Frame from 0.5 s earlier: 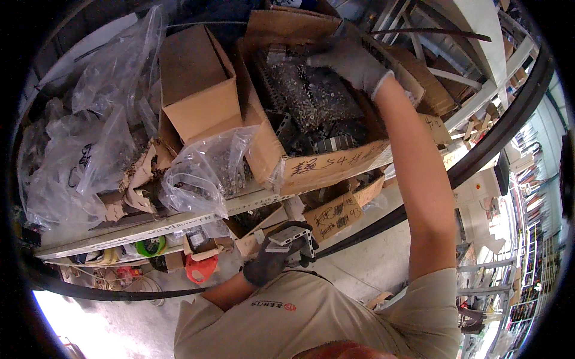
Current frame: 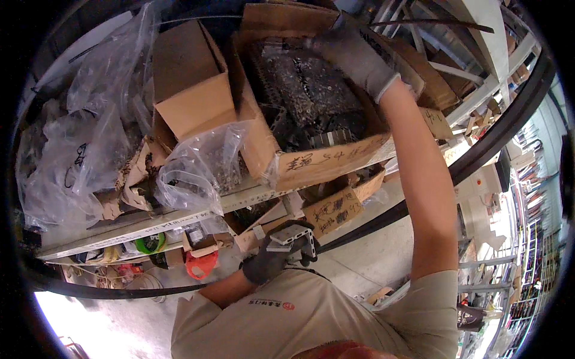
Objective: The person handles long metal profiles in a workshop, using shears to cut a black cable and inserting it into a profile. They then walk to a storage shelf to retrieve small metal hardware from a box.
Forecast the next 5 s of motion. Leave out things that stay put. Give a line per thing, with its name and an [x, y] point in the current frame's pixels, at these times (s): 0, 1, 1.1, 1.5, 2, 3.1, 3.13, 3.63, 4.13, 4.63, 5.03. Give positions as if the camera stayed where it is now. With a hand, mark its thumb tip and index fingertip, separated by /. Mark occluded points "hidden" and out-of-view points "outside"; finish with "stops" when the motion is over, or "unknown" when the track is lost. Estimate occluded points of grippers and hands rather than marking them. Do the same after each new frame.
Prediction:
bunch of silver metal corner brackets: [293, 241] [292, 239] [292, 238] [292, 236] [287, 233] [268, 355] outside outside outside hidden hidden
left hand: [300, 238]/[309, 230] [302, 238]/[307, 227] [302, 237]/[307, 227] [298, 234]/[306, 224] [294, 231]/[300, 223] [266, 358]/[265, 343] outside/[258, 349] outside outside unknown
right hand: [309, 42]/[304, 36] [323, 44]/[314, 51] [320, 42]/[312, 48] [301, 78]/[305, 75] [295, 79]/[300, 71] [344, 46]/[342, 29] [343, 61]/[341, 46] [180, 358]/outside outside unknown

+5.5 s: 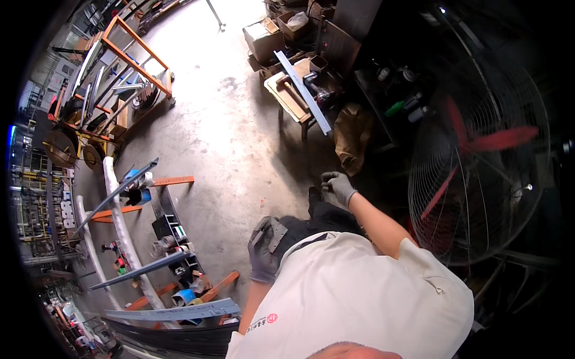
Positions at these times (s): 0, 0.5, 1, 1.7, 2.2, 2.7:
bunch of silver metal corner brackets: [270, 233] [282, 118] [289, 98] [302, 98] [307, 93] [306, 92]
left hand: [269, 230]/[270, 219] [282, 116]/[288, 110] [289, 99]/[293, 94] [304, 96]/[301, 100] [310, 90]/[305, 96] [306, 89]/[304, 94]
right hand: [328, 183]/[323, 176] [355, 125]/[353, 125] [368, 105]/[368, 105] [378, 91]/[383, 93] [375, 81]/[378, 81] [339, 116]/[339, 117]

